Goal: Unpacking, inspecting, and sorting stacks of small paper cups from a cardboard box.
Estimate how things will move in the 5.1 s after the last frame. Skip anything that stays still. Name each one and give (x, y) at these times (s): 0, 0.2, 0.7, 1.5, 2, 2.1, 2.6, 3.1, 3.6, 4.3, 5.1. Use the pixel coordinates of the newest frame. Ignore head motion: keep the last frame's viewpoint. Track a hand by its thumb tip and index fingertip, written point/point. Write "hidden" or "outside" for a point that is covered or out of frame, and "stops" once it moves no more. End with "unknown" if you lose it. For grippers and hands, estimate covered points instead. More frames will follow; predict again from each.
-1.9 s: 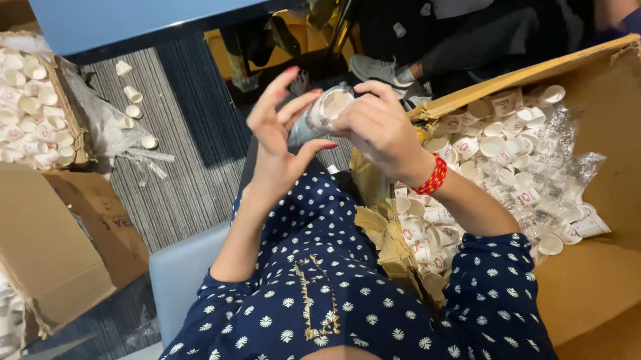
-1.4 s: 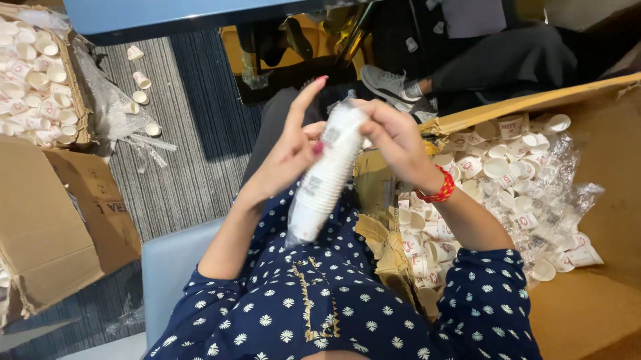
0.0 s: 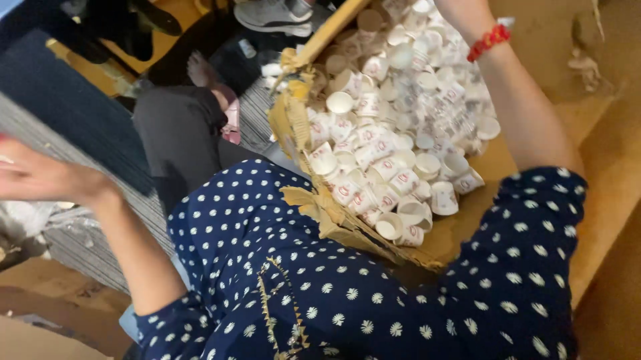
tall stack of paper cups: hidden hidden hidden hidden hidden hidden hidden (366, 89) (354, 99) (359, 106) (367, 97)
handful of paper cups: hidden hidden hidden hidden (385, 33) (399, 31) (408, 51) (400, 68) (401, 85) (362, 92) (375, 78)
left hand: (20, 149)/outside (244, 143)/(210, 124) (143, 227)/(120, 220) (197, 247)/(182, 237) (180, 234)/(174, 225) (169, 228)/(167, 220) (304, 125)/(315, 109) (360, 115)/(364, 71) (351, 110)/(353, 71) (358, 121)/(366, 59) (368, 128)/(356, 71)

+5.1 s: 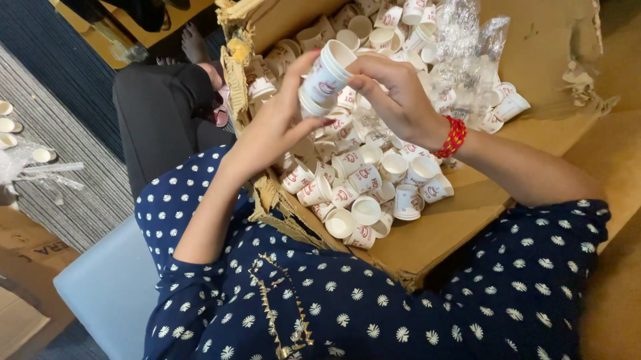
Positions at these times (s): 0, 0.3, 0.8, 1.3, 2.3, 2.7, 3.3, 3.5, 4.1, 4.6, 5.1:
tall stack of paper cups: (320, 88) (308, 81) (307, 87) (311, 87) (318, 98) (317, 97) (317, 98) (312, 95) (320, 90) stops
small paper cup: hidden hidden (346, 46) (318, 80) hidden hidden hidden hidden hidden hidden hidden
small paper cup: hidden hidden hidden hidden hidden (391, 42) (370, 30) (345, 51) (332, 81) hidden hidden
left hand: (322, 125)/(312, 57) (319, 110)/(303, 50) (312, 115)/(306, 58) (316, 116)/(305, 53) (312, 127)/(310, 57) (316, 126)/(311, 58) (316, 127)/(309, 59) (313, 125)/(302, 54) stops
right hand: (356, 75)/(345, 74) (343, 93)/(334, 67) (358, 71)/(360, 47) (374, 71)/(368, 57) (375, 41)/(377, 32) (395, 52)/(397, 32) (384, 31)/(388, 9) (364, 51)/(373, 19) (386, 77)/(384, 61) (383, 105)/(376, 69) (371, 49)/(378, 17)

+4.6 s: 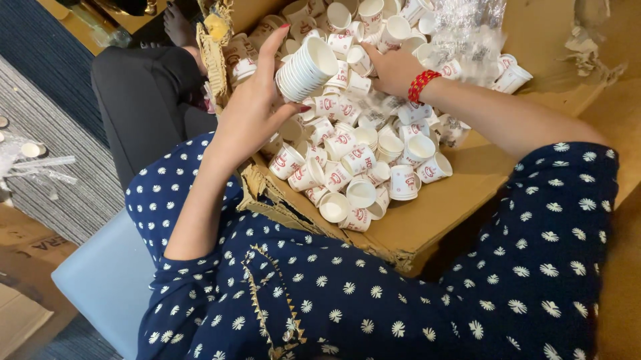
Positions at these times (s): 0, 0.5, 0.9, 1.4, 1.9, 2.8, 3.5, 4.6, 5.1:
tall stack of paper cups: (306, 70) (304, 72) (307, 67) (316, 60) (317, 63) (326, 74) (315, 56) (154, 52) hidden
few nested paper cups: hidden outside (333, 30) hidden hidden hidden hidden hidden hidden
small paper cup: hidden hidden hidden (384, 8) (365, 4) hidden hidden hidden hidden
left hand: (302, 108)/(281, 29) (303, 113)/(278, 30) (300, 112)/(274, 30) (302, 111)/(277, 33) (302, 113)/(280, 35) (300, 111)/(296, 67) (297, 107)/(286, 61) (55, 48)/(103, 9) unknown
right hand: (375, 83)/(365, 44) (359, 22)/outside (324, 65)/outside (377, 27)/outside outside (371, 55)/(376, 5) outside (224, 155)/(152, 63) (366, 78)/(362, 19)

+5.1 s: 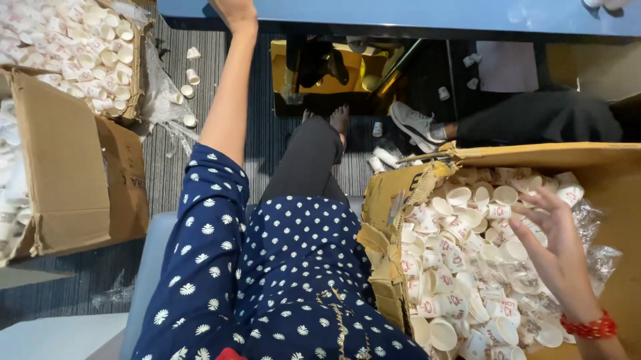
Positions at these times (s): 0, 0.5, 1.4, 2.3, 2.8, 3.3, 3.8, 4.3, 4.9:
tall stack of paper cups: hidden hidden hidden outside outside outside outside (307, 3) (503, 297)
clear printed plastic sleeve: hidden hidden (523, 191) (418, 241) (328, 15) outside outside (280, 24) (456, 269)
right hand: (509, 228)/(531, 191) (442, 272)/(440, 247) (537, 198)/(535, 192) (378, 144)/(370, 123) (316, 8)/(309, 5) outside (277, 11)/outside outside (493, 236)/(480, 201)

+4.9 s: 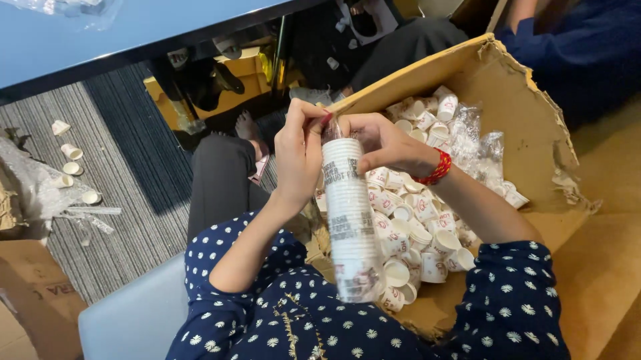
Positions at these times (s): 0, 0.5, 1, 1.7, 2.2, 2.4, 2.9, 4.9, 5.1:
tall stack of paper cups: (350, 218) (355, 201) (404, 180) (392, 160) (390, 160) (393, 162) (392, 171) hidden hidden
clear printed plastic sleeve: (350, 215) (354, 201) (403, 177) (389, 156) (389, 157) (392, 158) (391, 165) hidden hidden
left hand: (317, 117)/(320, 116) (361, 134)/(362, 127) (409, 204)/(397, 148) (377, 179)/(368, 160) (386, 183)/(374, 165) (387, 184)/(375, 165) (385, 190)/(384, 168) unknown
right hand: (360, 173)/(345, 150) (388, 183)/(387, 167) (424, 180)/(429, 173) (396, 183)/(390, 165) (398, 173)/(397, 159) (405, 157)/(410, 136) (395, 170)/(394, 167) (405, 139)/(392, 137) (399, 141)/(384, 138)

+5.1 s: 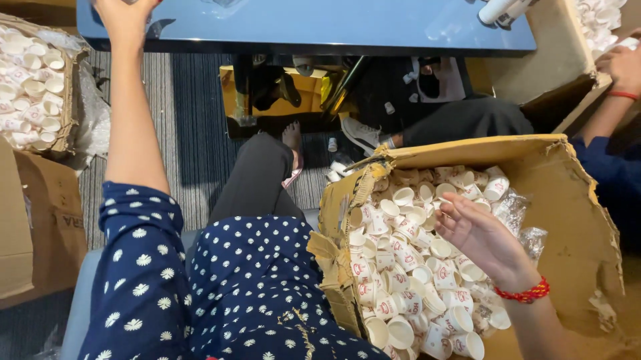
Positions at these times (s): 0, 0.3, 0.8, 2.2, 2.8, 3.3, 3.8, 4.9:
short stack of paper cups: hidden hidden (424, 227) (407, 225) (408, 224) (410, 220) (414, 226) (419, 235)
small paper cup: hidden hidden hidden hidden (438, 211) (416, 220) hidden hidden
small paper cup: hidden hidden hidden (528, 194) (528, 194) (528, 194) (504, 185) (486, 248)
right hand: (461, 204)/(445, 196) (433, 207)/(424, 198) (398, 216)/(406, 202) (428, 235)/(428, 223) (450, 205)/(451, 205) (432, 211)/(420, 202) (494, 178)/(512, 165) (456, 256)/(461, 222)

